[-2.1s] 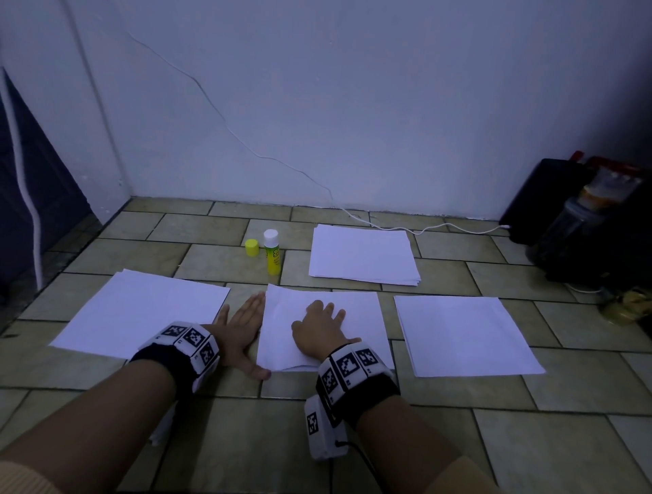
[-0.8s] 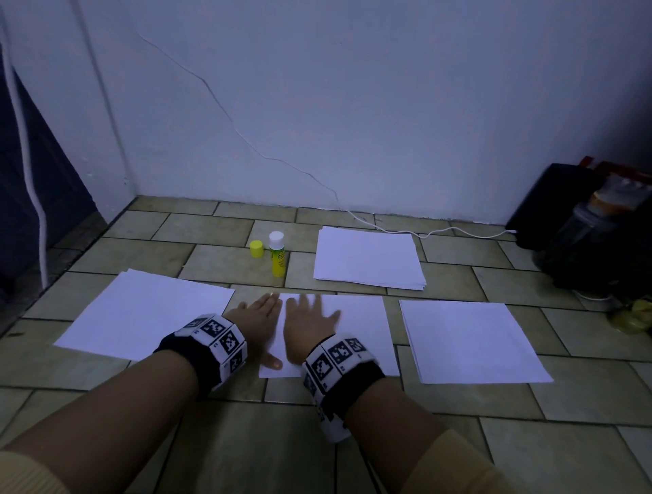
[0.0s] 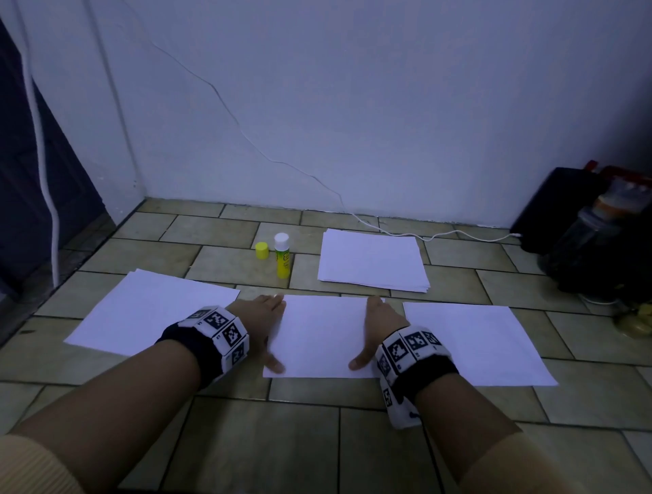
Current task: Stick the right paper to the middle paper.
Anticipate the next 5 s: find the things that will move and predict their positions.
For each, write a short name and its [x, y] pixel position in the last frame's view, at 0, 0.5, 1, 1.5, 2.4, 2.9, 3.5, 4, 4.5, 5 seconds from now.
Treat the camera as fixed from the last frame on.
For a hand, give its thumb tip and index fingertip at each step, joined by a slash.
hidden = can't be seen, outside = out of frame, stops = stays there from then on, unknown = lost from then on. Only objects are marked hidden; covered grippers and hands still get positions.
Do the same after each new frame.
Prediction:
white paper sheet: [328, 335] [317, 372] [320, 360] [322, 359] [331, 343] [326, 343] [313, 363] [321, 361] [324, 361] [324, 340]
left hand: [283, 365]/[279, 301] [309, 342]/[306, 339] [297, 359]/[287, 303] [301, 360]/[288, 302] [277, 388]/[282, 306] [276, 389]/[276, 308] [295, 336]/[307, 330] [293, 362]/[283, 300] [294, 355]/[282, 303] [292, 352]/[304, 306]
right hand: [348, 368]/[375, 298] [335, 335]/[337, 316] [275, 360]/[294, 303] [311, 318]/[321, 304] [283, 362]/[287, 312] [343, 340]/[355, 298] [323, 333]/[337, 307] [296, 344]/[284, 305] [338, 346]/[346, 300] [318, 338]/[308, 305]

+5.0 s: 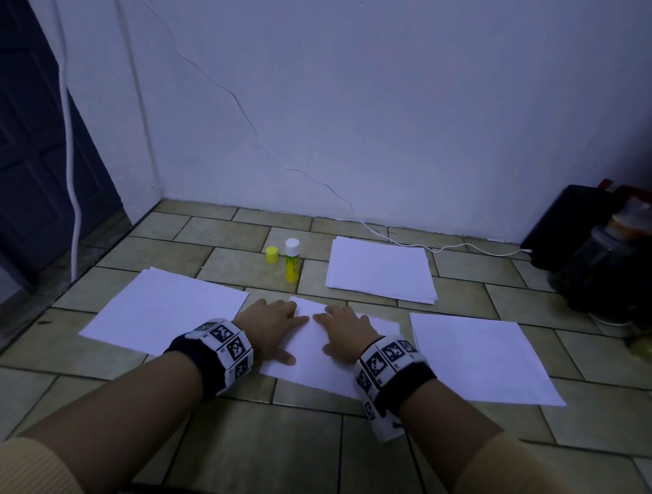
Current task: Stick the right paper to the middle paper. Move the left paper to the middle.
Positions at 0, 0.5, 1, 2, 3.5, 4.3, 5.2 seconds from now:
white paper sheet: [329, 346] [337, 342] [336, 341] [342, 330] [378, 269] stops
left hand: [297, 357]/[311, 312] [295, 375]/[295, 307] [291, 374]/[283, 300] [294, 378]/[283, 299] [300, 365]/[289, 300] [294, 373]/[286, 298] [243, 325]/[236, 278]
right hand: [324, 344]/[316, 311] [377, 389]/[374, 306] [372, 385]/[374, 299] [377, 341]/[369, 320] [401, 288]/[406, 267] [407, 373]/[444, 314] [418, 393]/[437, 319]

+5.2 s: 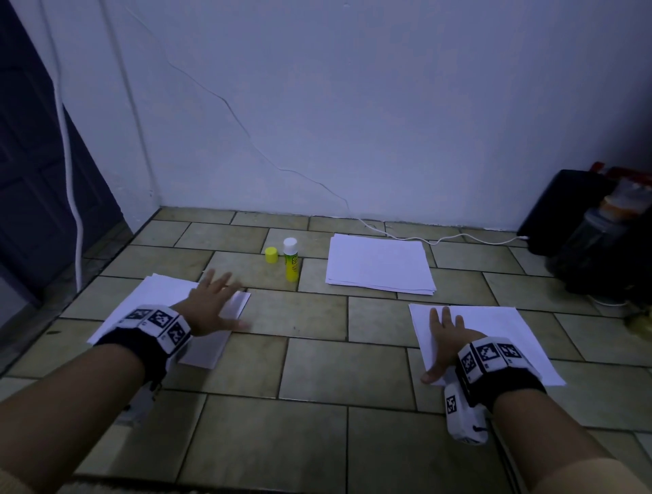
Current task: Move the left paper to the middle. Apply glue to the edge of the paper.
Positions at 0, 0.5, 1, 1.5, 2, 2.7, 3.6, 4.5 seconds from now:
white paper sheet: [170, 319] [170, 319] [168, 299] [290, 332] [303, 336] [306, 338] [311, 334] [318, 341]
yellow glue stick: [291, 260] [291, 260] [291, 260] [291, 260] [291, 260] [291, 260] [346, 280] [365, 295]
left hand: [246, 324]/[238, 279] [213, 344]/[200, 296] [193, 306]/[202, 285] [329, 364]/[325, 320] [321, 351]/[336, 325] [317, 357]/[337, 326] [328, 355]/[340, 320] [343, 356]/[345, 318]
right hand: [422, 382]/[437, 309] [420, 382]/[436, 308] [423, 381]/[435, 307] [413, 329]/[439, 301] [446, 335]/[438, 312] [344, 274]/[342, 262] [342, 280]/[346, 262] [358, 298]/[365, 286]

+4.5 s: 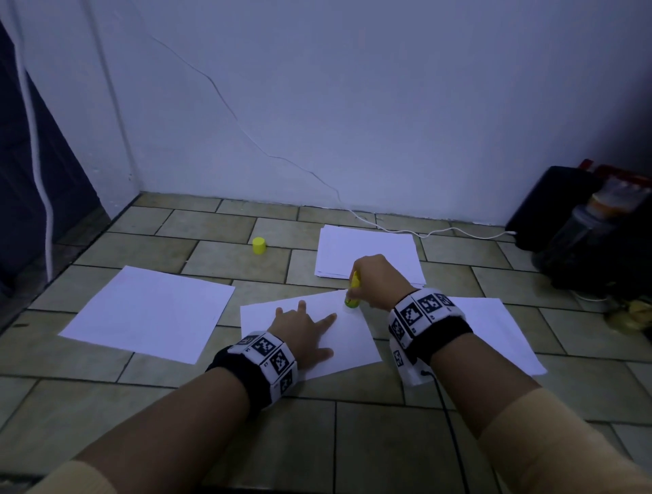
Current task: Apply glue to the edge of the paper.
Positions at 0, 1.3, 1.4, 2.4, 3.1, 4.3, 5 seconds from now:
white paper sheet: [307, 335] [314, 345] [316, 344] [322, 339] [301, 342] [303, 346] [323, 344]
yellow glue stick: [354, 288] [348, 268] [337, 267] [383, 318] [370, 279] [376, 316] [344, 266]
left hand: [332, 350]/[334, 311] [307, 353]/[304, 313] [310, 353]/[303, 316] [313, 340]/[304, 306] [318, 352]/[308, 312] [301, 336]/[324, 309] [299, 331]/[299, 310]
right hand: [347, 291]/[355, 279] [343, 268]/[352, 259] [332, 269]/[341, 262] [377, 328]/[385, 315] [366, 279]/[376, 278] [367, 323]/[376, 310] [336, 268]/[347, 264]

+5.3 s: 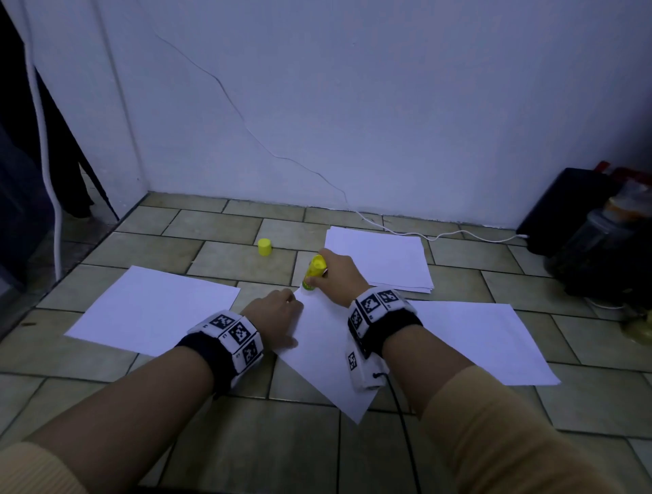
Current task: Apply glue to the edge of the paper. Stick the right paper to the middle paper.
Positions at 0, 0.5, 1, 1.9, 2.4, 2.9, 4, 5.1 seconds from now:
white paper sheet: [328, 344] [331, 344] [328, 344] [329, 328] [338, 330] stops
white paper sheet: [478, 342] [478, 342] [478, 342] [478, 342] [478, 342] [478, 342] [462, 327] [436, 319]
yellow glue stick: [315, 272] [369, 304] [407, 327] [298, 254] [283, 255] stops
white paper sheet: hidden hidden hidden hidden hidden hidden [477, 344] [463, 344]
left hand: [298, 342]/[298, 308] [300, 340]/[303, 300] [283, 320]/[302, 299] [291, 333]/[285, 298] [291, 335]/[286, 297] [292, 350]/[286, 300] [290, 351]/[284, 301] [294, 353]/[290, 298]
right hand: [309, 280]/[318, 269] [364, 310]/[372, 298] [401, 331]/[412, 322] [293, 265]/[303, 248] [283, 265]/[294, 244] [380, 337]/[391, 303] [451, 348]/[462, 314] [448, 334]/[441, 331]

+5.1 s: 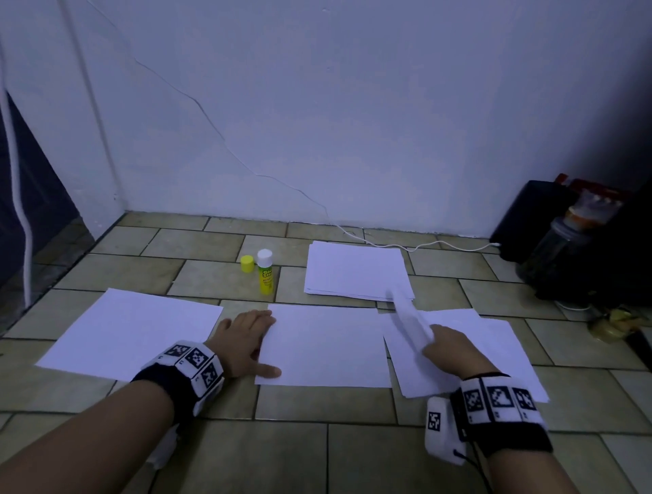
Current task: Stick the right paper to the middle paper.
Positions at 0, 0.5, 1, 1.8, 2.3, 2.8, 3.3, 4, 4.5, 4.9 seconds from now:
white paper sheet: [418, 328] [370, 305] [326, 340] stops
left hand: [280, 370]/[274, 315] [275, 369]/[277, 317] [277, 374]/[270, 324] [279, 374]/[269, 325] [284, 375]/[268, 326] [283, 374]/[267, 326] [276, 373]/[268, 326] [281, 388]/[267, 319] [291, 372]/[266, 300] [279, 377]/[271, 315]
right hand: [430, 343]/[423, 340] [377, 330]/[382, 293] [305, 352]/[322, 324] [302, 353]/[320, 323] [288, 356]/[311, 318] [293, 354]/[308, 327] [294, 354]/[308, 329] [283, 349]/[295, 333] [308, 363]/[295, 338] [271, 364]/[275, 318]

